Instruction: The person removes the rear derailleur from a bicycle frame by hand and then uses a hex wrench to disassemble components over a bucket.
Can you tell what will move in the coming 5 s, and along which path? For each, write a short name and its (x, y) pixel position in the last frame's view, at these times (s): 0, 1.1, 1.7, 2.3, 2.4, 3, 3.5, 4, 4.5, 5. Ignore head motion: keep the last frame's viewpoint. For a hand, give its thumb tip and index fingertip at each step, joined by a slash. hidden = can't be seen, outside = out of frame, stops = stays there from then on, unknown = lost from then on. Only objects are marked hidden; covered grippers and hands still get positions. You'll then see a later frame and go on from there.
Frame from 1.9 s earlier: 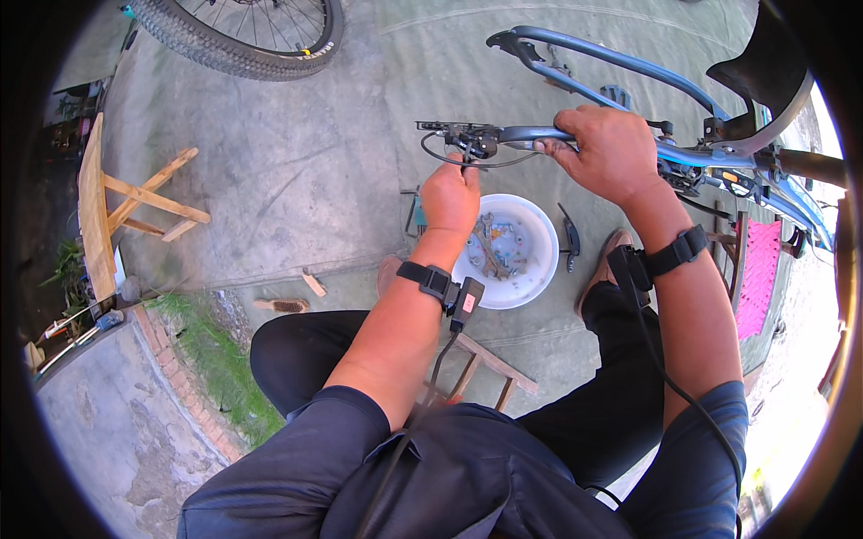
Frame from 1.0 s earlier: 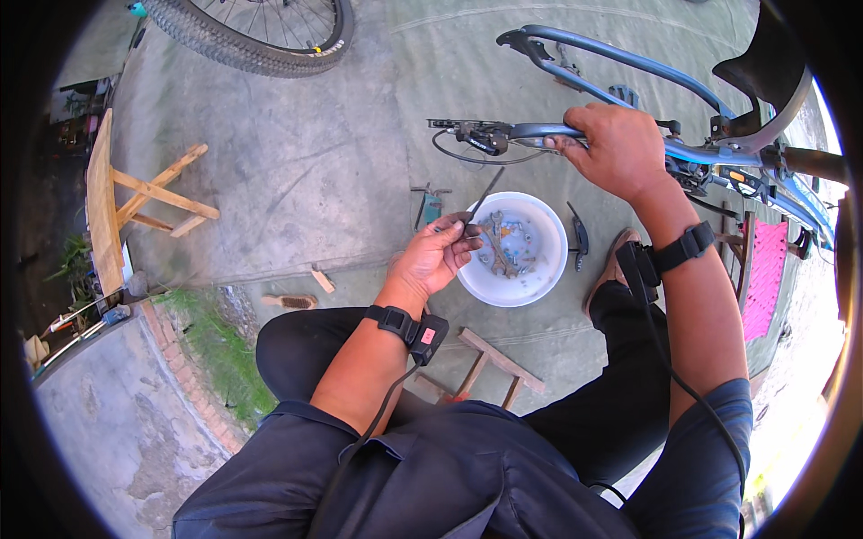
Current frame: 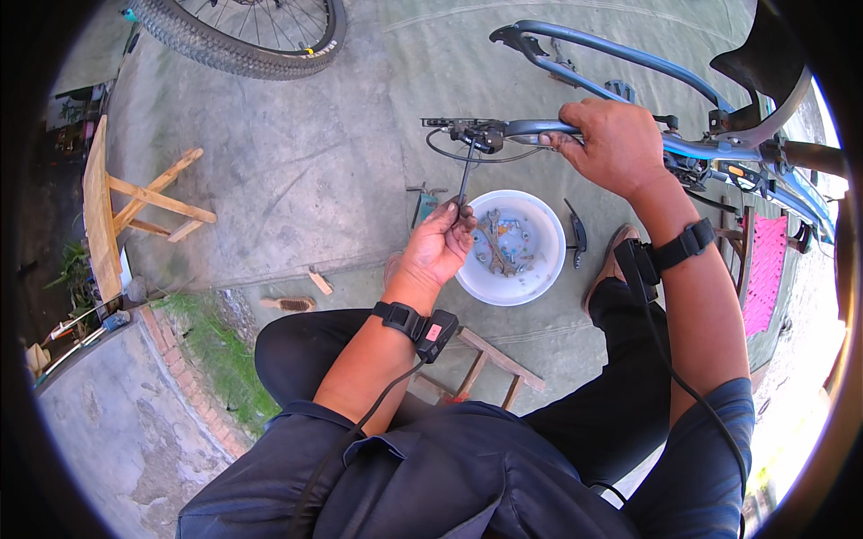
left hand: (451, 206)/(459, 201) (471, 207)/(478, 207) (479, 216)/(484, 209) (458, 207)/(474, 208) (461, 208)/(478, 208) (458, 210)/(478, 220) (462, 209)/(473, 219) (458, 207)/(472, 214) (463, 206)/(474, 216) (469, 201)/(479, 215)

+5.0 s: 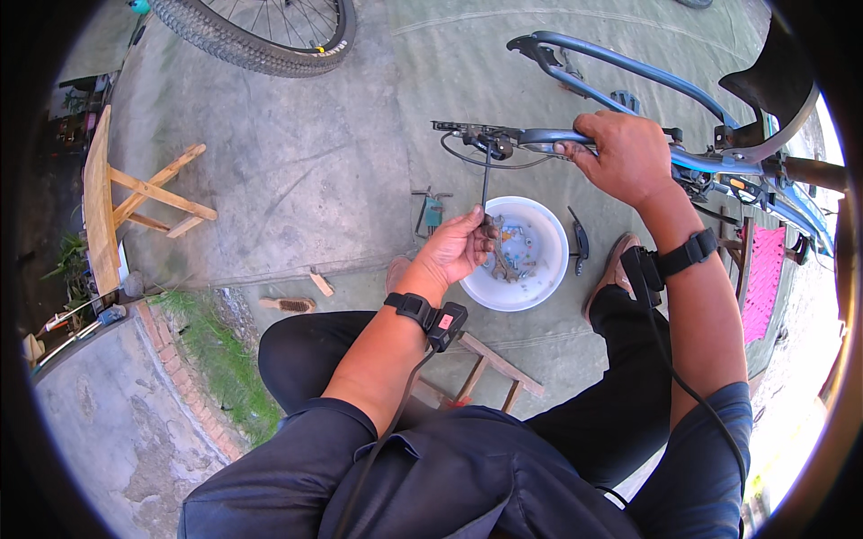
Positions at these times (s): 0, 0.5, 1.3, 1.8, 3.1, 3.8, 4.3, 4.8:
black hex wrench: (485, 186) (483, 186) (485, 189) (486, 218) (469, 253) stops
blue bicycle frame: (713, 163) (713, 164) (712, 163) (712, 163) (712, 166) (719, 166) (746, 176) (743, 178)
left hand: (476, 207)/(486, 220) (470, 206)/(477, 224) (471, 205)/(479, 221) (465, 229)/(477, 239) (442, 152)/(432, 150) (526, 57)/(490, 20) outside (778, 71)/(754, 31)
right hand: (567, 148)/(592, 143) (565, 148)/(593, 143) (566, 148)/(593, 142) (567, 147)/(593, 142) (560, 150)/(585, 142) (552, 157)/(570, 152) (540, 161)/(554, 155) (538, 164)/(550, 154)

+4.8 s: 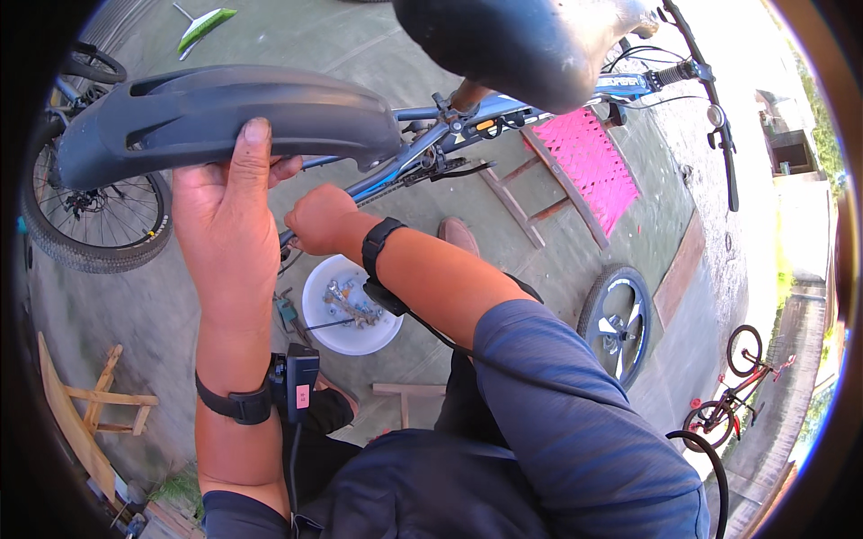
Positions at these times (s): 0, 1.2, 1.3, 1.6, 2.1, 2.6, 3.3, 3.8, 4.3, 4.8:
blue bicycle frame: (429, 137) (429, 128) (431, 126) (431, 121) (426, 112) (421, 109) (422, 101) (432, 108) (428, 124) (428, 124)
left hand: (253, 127)/(247, 104) (258, 67)/(251, 55) (255, 67)/(249, 54) (248, 55)/(241, 47) (240, 31)/(237, 30) (244, 16)/(232, 26) (234, 14)/(229, 21) (233, 53)/(232, 45) (151, 225)/(151, 207) (158, 380)/(155, 357)
right hand: (301, 245)/(308, 231) (565, 203)/(573, 182) (564, 202)/(572, 182) (566, 201)/(573, 183) (562, 199)/(572, 182) (558, 197)/(570, 181) (542, 180)/(555, 166) (543, 183)/(560, 168) (591, 169)/(603, 149) (410, 262)/(408, 222)

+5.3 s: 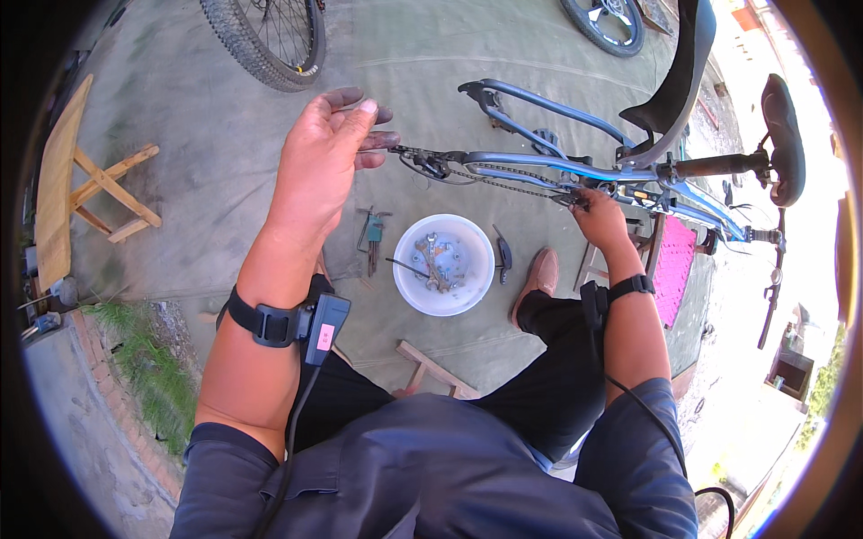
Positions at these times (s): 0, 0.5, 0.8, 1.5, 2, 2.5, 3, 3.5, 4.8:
blue bicycle frame: (631, 175) (631, 175) (631, 175) (616, 178) (604, 173) (609, 176) stops
left hand: (370, 101)/(368, 96) (362, 107)/(355, 99) (375, 104)/(365, 96) (437, 133)/(441, 126) (395, 158)/(386, 154) (402, 165)/(394, 160) (415, 170)/(410, 165) (412, 168)/(406, 162) (406, 141)/(397, 153)
right hand: (572, 208)/(575, 193) (544, 190)/(546, 178) (544, 182)/(551, 172) (566, 178)/(566, 170) (573, 189)/(571, 177) (580, 185)/(581, 176) (584, 189)/(589, 180) (587, 188)/(586, 179) (566, 179)/(569, 169)

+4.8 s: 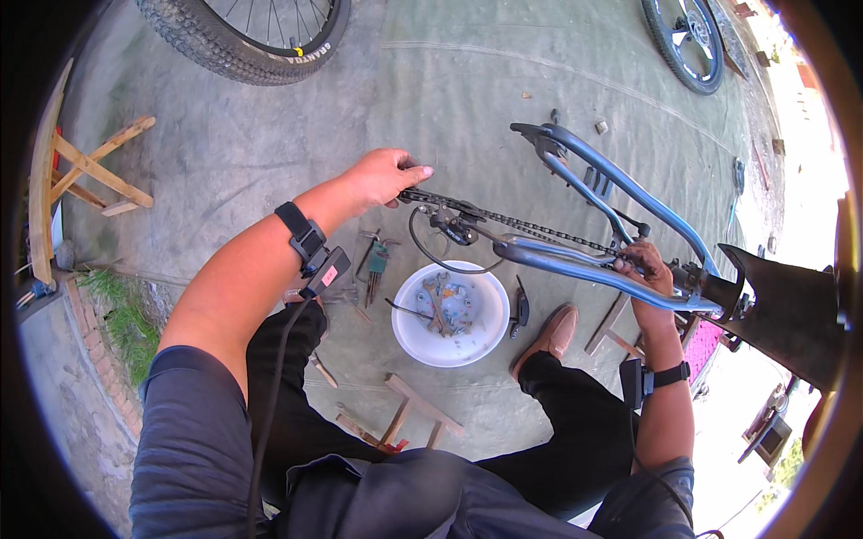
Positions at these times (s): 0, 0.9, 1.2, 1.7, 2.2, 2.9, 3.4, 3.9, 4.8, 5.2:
blue bicycle frame: (670, 299) (671, 297) (668, 293) (692, 300) stops
left hand: (431, 170)/(418, 179) (429, 167)/(418, 175) (418, 138)/(408, 145) (361, 169)/(365, 161) (400, 361)/(391, 332) (421, 374)/(417, 343) (420, 375)/(415, 343) (418, 373)/(412, 341) (414, 369)/(408, 338) (411, 368)/(408, 338)
right hand: (618, 267)/(626, 255) (594, 271)/(596, 261) (590, 270)/(588, 261) (596, 325)/(608, 294) (545, 432)/(561, 399) (535, 382)/(544, 352) stops

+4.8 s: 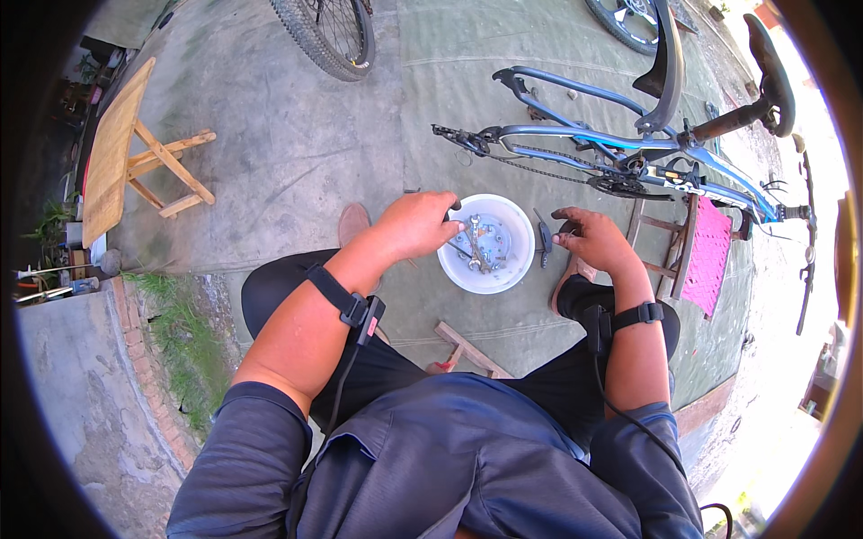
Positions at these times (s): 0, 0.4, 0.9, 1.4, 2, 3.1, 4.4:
left hand: (458, 226)/(451, 209) (456, 225)/(451, 208) (430, 148)/(436, 129) (467, 152)/(472, 138) (469, 154)/(471, 148) (444, 155)/(448, 128) (326, 355)/(324, 353)
right hand: (560, 240)/(559, 217) (560, 238)/(559, 215) (569, 241)/(568, 213) (572, 244)/(571, 213) (569, 242)/(568, 212) (567, 223)/(570, 195) outside

